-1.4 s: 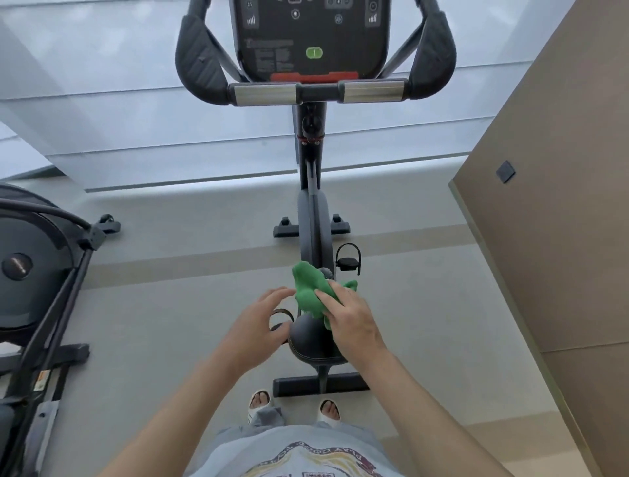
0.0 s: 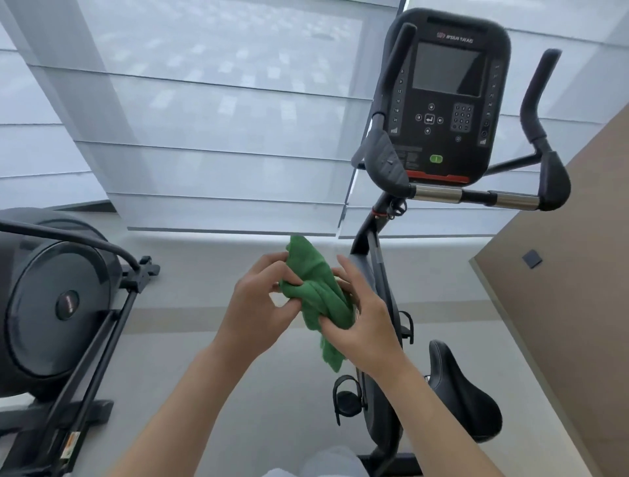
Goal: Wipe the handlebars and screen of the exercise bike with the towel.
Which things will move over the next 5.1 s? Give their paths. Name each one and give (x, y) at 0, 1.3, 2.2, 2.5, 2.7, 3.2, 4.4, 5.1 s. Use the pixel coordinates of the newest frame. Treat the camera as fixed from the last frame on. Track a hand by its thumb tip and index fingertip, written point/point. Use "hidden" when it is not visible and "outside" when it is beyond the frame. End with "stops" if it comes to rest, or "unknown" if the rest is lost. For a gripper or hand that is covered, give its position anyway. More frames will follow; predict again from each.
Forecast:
green towel: (317, 292) (383, 151) (373, 153) (373, 158) (374, 160) (379, 160) (372, 167) (376, 167)
left hand: (295, 299)/(298, 286) (364, 132)/(379, 123) (351, 141)/(370, 127) (346, 135)/(365, 120) (350, 133)/(368, 120) (353, 133)/(372, 120) (347, 154)/(373, 122) (351, 154)/(373, 125)
right hand: (320, 315)/(335, 259) (392, 159)/(405, 149) (360, 150)/(392, 139) (369, 136)/(394, 147) (386, 135)/(387, 149) (381, 152)/(393, 150) (376, 168)/(389, 152) (382, 170)/(392, 153)

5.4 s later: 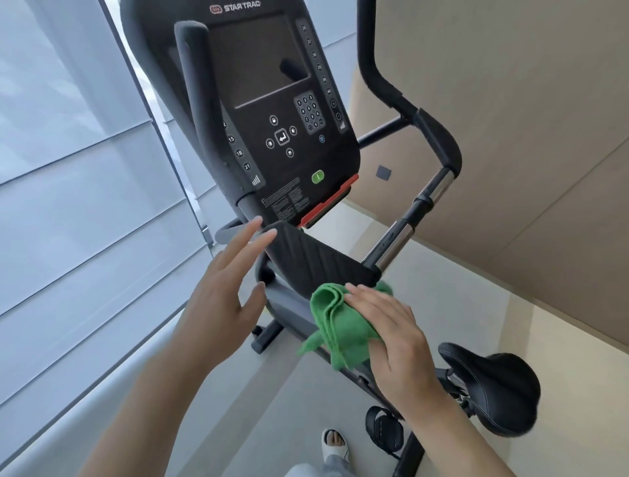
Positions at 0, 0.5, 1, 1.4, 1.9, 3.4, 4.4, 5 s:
green towel: (341, 323) (364, 276) (336, 275) (382, 299) (365, 251) (360, 259) (379, 246) (375, 247)
left hand: (259, 284)/(273, 231) (268, 291)/(288, 244) (268, 294)/(289, 244) (300, 276)/(328, 258) (332, 263)/(349, 263) (330, 263)/(342, 268) stops
right hand: (374, 321)/(350, 293) (379, 255)/(378, 217) (335, 281)/(337, 250) (381, 288)/(375, 256) (366, 249)/(360, 232) (371, 231)/(368, 255) (383, 207)/(390, 230) (376, 209)/(389, 233)

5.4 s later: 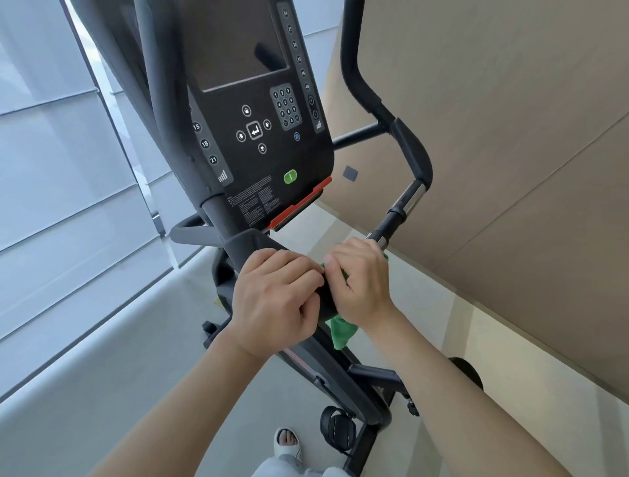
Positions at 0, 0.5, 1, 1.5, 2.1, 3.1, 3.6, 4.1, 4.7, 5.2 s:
green towel: (342, 320) (340, 288) (313, 197) (252, 12) (154, 20) (136, 16) (126, 10) (140, 19) (159, 98) (193, 179)
left hand: (304, 276)/(314, 283) (301, 289)/(318, 286) (243, 257)/(264, 260) (173, 195)/(207, 204) (147, 173)/(181, 177) (164, 185)/(181, 142) (166, 195)/(178, 138) (142, 198)/(166, 168) (125, 178)/(148, 151) (169, 197)/(150, 137)
right hand: (336, 249)/(339, 276) (346, 248)/(341, 271) (336, 137)/(315, 166) outside outside outside outside (151, 34)/outside (175, 132)/(153, 98) (216, 197)/(188, 176)

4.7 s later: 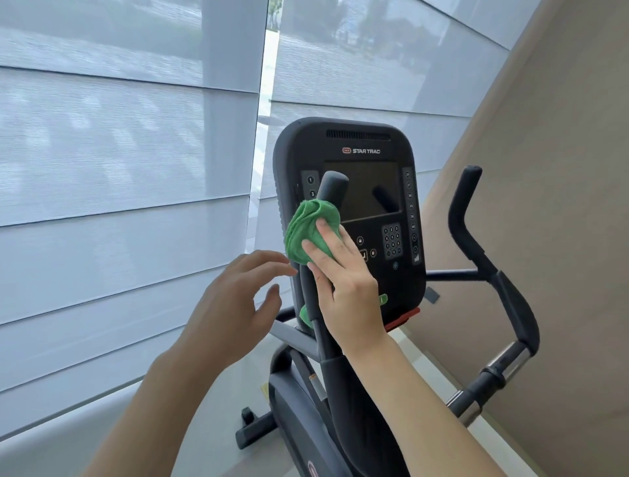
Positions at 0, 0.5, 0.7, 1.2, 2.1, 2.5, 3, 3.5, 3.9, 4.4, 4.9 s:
green towel: (313, 238) (317, 301) (324, 334) (347, 250) (348, 328) (366, 237) (324, 261) (365, 296) (344, 189) (330, 274) (334, 286)
left hand: (272, 289)/(295, 275) (297, 312)/(301, 266) (308, 318)/(308, 273) (302, 323)/(310, 278) (315, 341)/(311, 292) (332, 350)/(317, 290) (344, 361)/(323, 308) (355, 375)/(326, 317) (354, 376)/(326, 316) (349, 376)/(326, 319) (353, 380)/(318, 329)
right hand: (315, 262)/(309, 237) (329, 320)/(314, 299) (341, 352)/(324, 335) (357, 253)/(350, 223) (364, 337)/(352, 306) (375, 230)/(374, 200) (335, 282)/(328, 243) (366, 278)/(359, 247) (355, 213)/(355, 174) (344, 288)/(329, 257) (350, 297)/(328, 275)

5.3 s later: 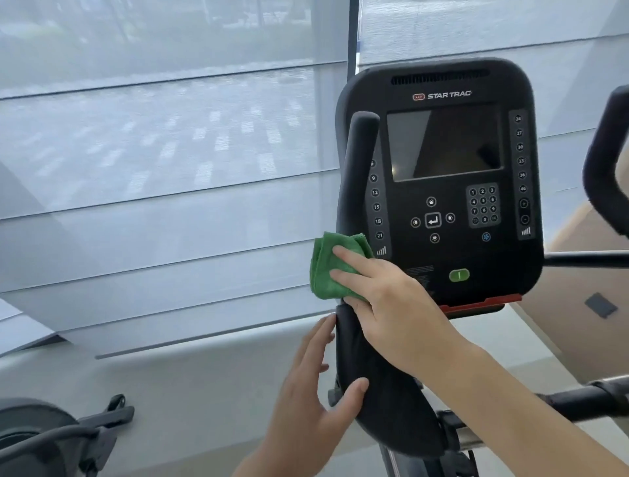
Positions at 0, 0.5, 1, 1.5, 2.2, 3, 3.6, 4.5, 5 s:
green towel: (337, 266) (341, 252) (336, 291) (333, 233) (337, 225) (361, 330) outside hidden hidden
left hand: (363, 382)/(337, 313) (372, 423)/(345, 349) (372, 423)/(344, 349) (372, 422)/(347, 348) (372, 421)/(346, 350) (281, 470)/(292, 409) outside unknown
right hand: (347, 296)/(330, 273) (367, 263)/(342, 243) (386, 324)/(339, 298) (368, 263)/(339, 245) (373, 258)/(337, 238) (380, 395)/(349, 344) outside unknown

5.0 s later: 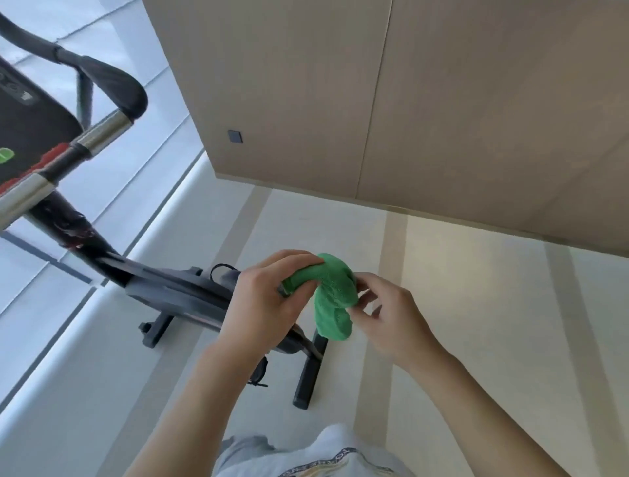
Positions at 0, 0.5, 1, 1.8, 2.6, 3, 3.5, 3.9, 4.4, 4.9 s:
green towel: (331, 288) (426, 240) (422, 154) (407, 97) (342, 80) (253, 76) (174, 83) (110, 76) (67, 95) (99, 136)
left hand: (310, 281)/(317, 262) (403, 240)/(415, 224) (406, 149)/(411, 133) (418, 86)/(402, 67) (326, 85)/(320, 78) (220, 101)/(212, 91) (144, 131)/(134, 122) (131, 101)/(107, 95) (102, 117)/(87, 103) (112, 123)/(119, 129)
right hand: (354, 306)/(342, 287) (438, 256)/(440, 222) (435, 169)/(424, 141) (412, 86)/(403, 80) (342, 74)/(342, 77) (247, 67)/(251, 67) (162, 75)/(156, 72) (105, 58)/(86, 54) (65, 77)/(52, 74) (114, 139)/(64, 133)

